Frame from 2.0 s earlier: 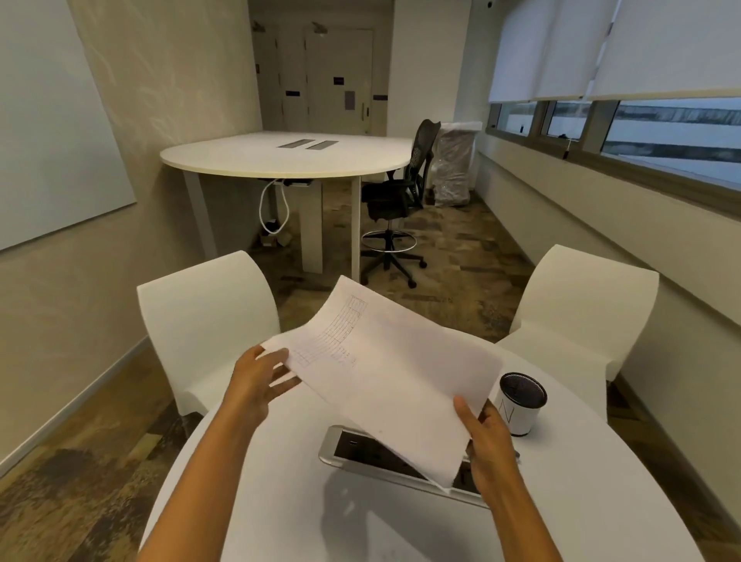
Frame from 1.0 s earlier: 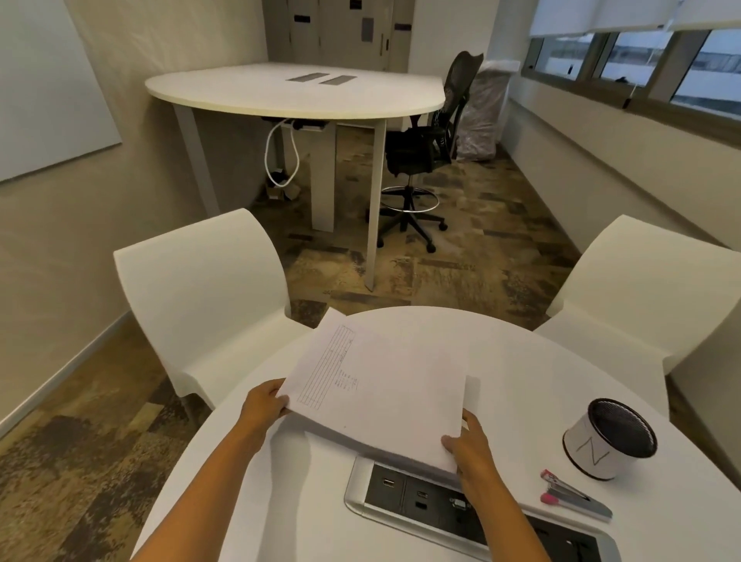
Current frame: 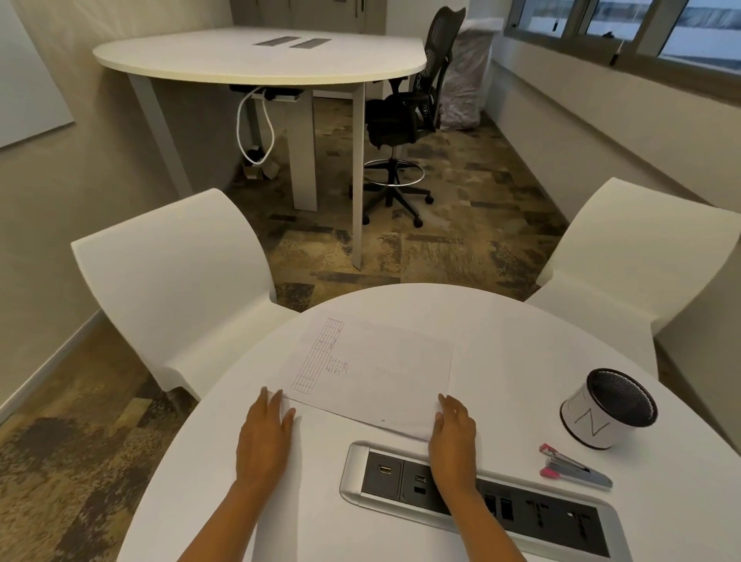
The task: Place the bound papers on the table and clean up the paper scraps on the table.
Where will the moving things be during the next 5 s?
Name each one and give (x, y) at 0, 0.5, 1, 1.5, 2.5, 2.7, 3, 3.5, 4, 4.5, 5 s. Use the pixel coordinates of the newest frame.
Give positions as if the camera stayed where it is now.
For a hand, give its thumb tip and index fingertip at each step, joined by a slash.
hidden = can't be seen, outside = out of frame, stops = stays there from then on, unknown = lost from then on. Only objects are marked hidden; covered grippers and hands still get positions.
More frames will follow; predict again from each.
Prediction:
left hand: (288, 407)/(275, 388) (298, 469)/(282, 436) outside/(305, 532) outside outside outside outside outside outside outside outside
right hand: (442, 416)/(443, 396) (423, 438)/(426, 413) (494, 547)/(485, 515) outside outside outside outside outside outside outside outside

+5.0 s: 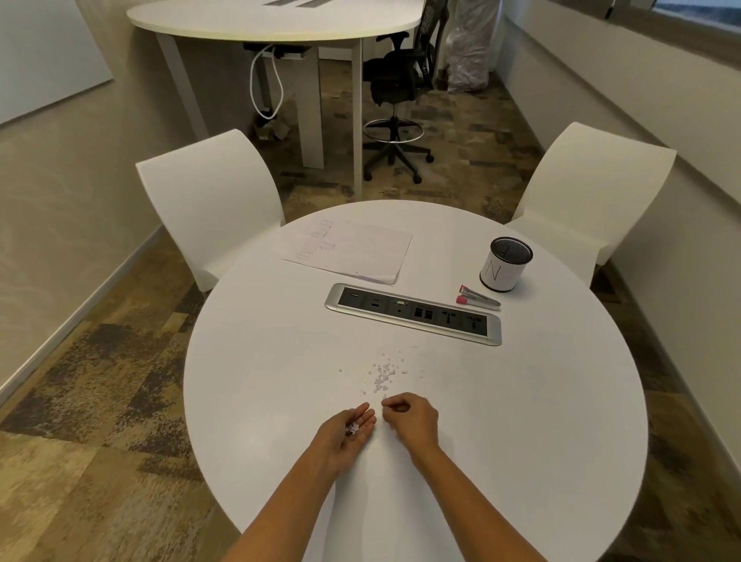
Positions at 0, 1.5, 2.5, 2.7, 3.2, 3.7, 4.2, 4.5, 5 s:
bunch of small white paper scraps: (352, 428) (312, 380) (350, 395) (355, 398) (368, 392) (360, 386) (361, 388) (361, 393) (362, 404)
left hand: (358, 414)/(372, 411) (312, 366)/(323, 360) (353, 382)/(367, 377) (357, 385)/(370, 378) (374, 379)/(384, 374) (364, 373)/(376, 365) (365, 374)/(377, 368) (364, 379)/(378, 374) (367, 391)/(381, 385)
right hand: (386, 412)/(383, 404) (320, 416)/(319, 378) (400, 391)/(393, 387) (405, 374)/(400, 369) (380, 376)/(368, 372) (424, 353)/(418, 331) (391, 393)/(384, 380) (402, 403)/(395, 395) (409, 402)/(397, 396)

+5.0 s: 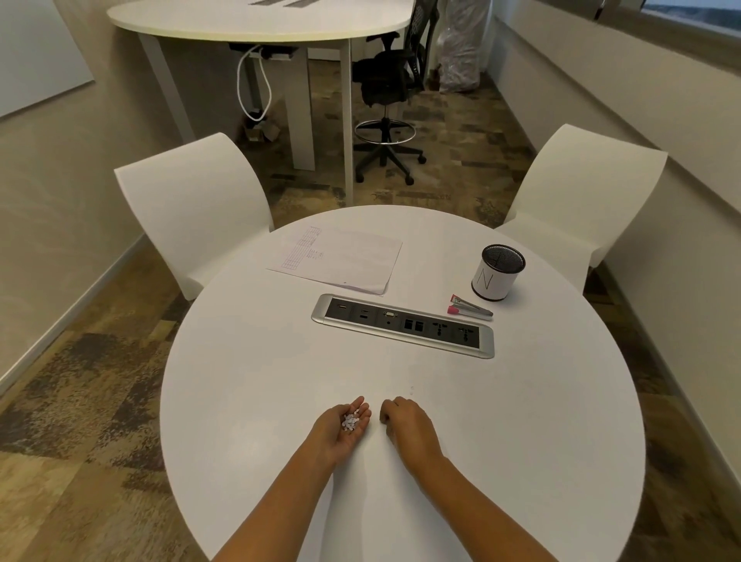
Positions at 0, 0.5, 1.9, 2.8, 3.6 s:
bunch of small white paper scraps: (350, 422) (350, 430) (353, 434) (361, 443) (360, 435)
left hand: (354, 410)/(368, 403) (358, 415)/(363, 413) (358, 420)/(371, 414) (366, 427)/(374, 423) (368, 415)/(377, 414)
right hand: (398, 422)/(385, 415) (363, 421)/(344, 418) (417, 451)/(405, 440) (372, 429)/(360, 426) (369, 415)/(383, 407)

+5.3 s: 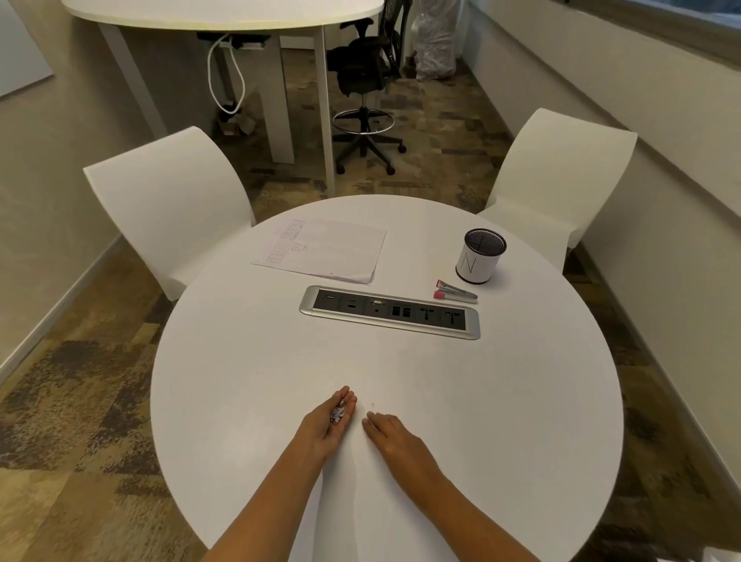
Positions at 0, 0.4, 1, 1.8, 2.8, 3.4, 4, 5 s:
bunch of small white paper scraps: (338, 411) (342, 413) (349, 416) (345, 413) (345, 418) (344, 418) (353, 423) (349, 417)
left hand: (343, 395)/(351, 391) (349, 396)/(356, 392) (354, 400)/(365, 398) (348, 400)/(361, 394) (347, 408)/(358, 403) (346, 408)/(358, 403) (360, 407)/(373, 408) (353, 404)/(368, 400)

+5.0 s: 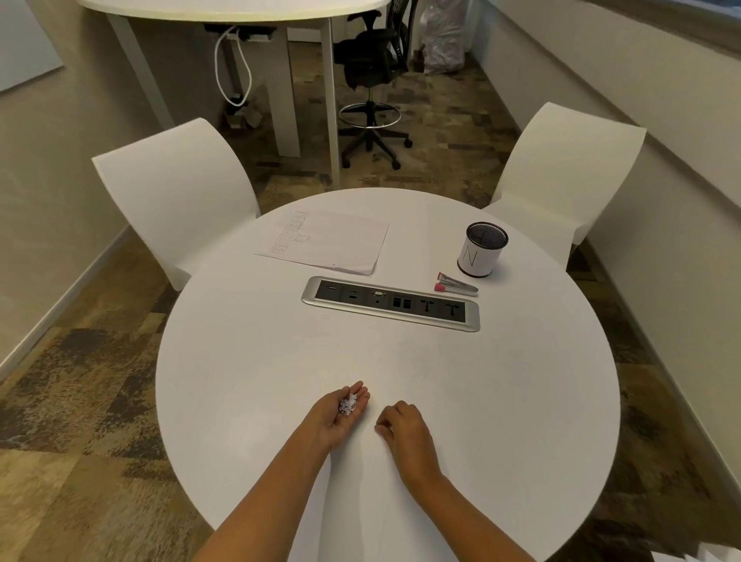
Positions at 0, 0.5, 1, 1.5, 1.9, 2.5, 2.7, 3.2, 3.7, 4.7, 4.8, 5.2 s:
bunch of small white paper scraps: (347, 404) (344, 407) (348, 407) (350, 406) (352, 412) (349, 408) (343, 405) (346, 406) (349, 409) (342, 386) (334, 383) (327, 388)
left hand: (352, 392)/(366, 388) (347, 396)/(361, 393) (353, 395)/(365, 394) (354, 395)/(368, 394) (357, 401)/(370, 400) (354, 396)/(367, 391) (347, 394)/(361, 390) (349, 395)/(363, 391) (355, 397)/(368, 395) (345, 373)/(359, 368) (336, 371)/(347, 365) (330, 373)/(338, 368)
right hand: (384, 422)/(382, 422) (401, 415)/(388, 416) (392, 414)/(387, 414) (392, 423)/(390, 422) (396, 399)/(392, 415) (407, 390)/(397, 387) (398, 407)/(391, 405) (392, 419)/(390, 421) (410, 411)/(396, 413) (403, 368)/(399, 366) (406, 380)/(403, 378) (398, 385)/(401, 384)

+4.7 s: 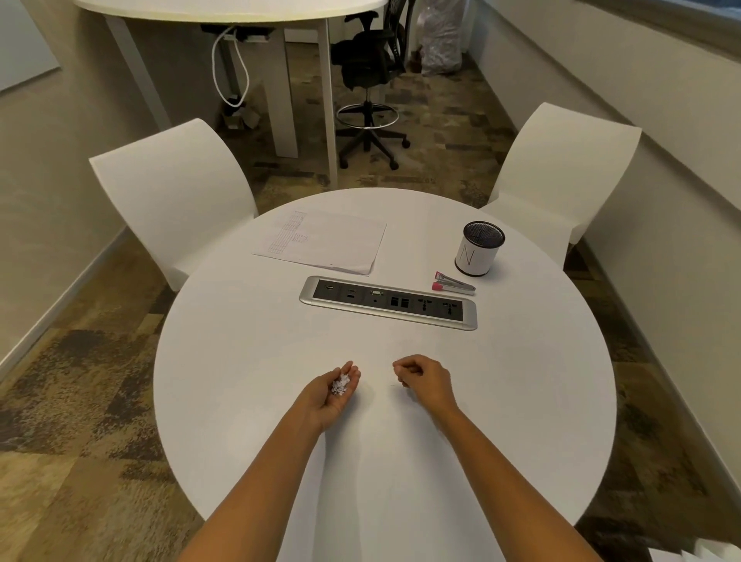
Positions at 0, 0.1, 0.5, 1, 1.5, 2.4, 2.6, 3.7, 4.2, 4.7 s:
bunch of small white paper scraps: (340, 385) (332, 382) (325, 387) (332, 385) (335, 385) (351, 390) (360, 391) (428, 297) stops
left hand: (343, 372)/(357, 367) (334, 370)/(345, 363) (328, 372)/(336, 367) (335, 372)/(344, 368) (337, 373)/(347, 369) (355, 378)/(368, 375) (367, 377)/(380, 378) (402, 272)/(437, 271) unknown
right hand: (401, 366)/(397, 364) (403, 378)/(401, 376) (396, 383)/(399, 383) (396, 424)/(395, 410) (394, 385)/(398, 385) (386, 378)/(387, 374) (364, 376)/(365, 373) unknown

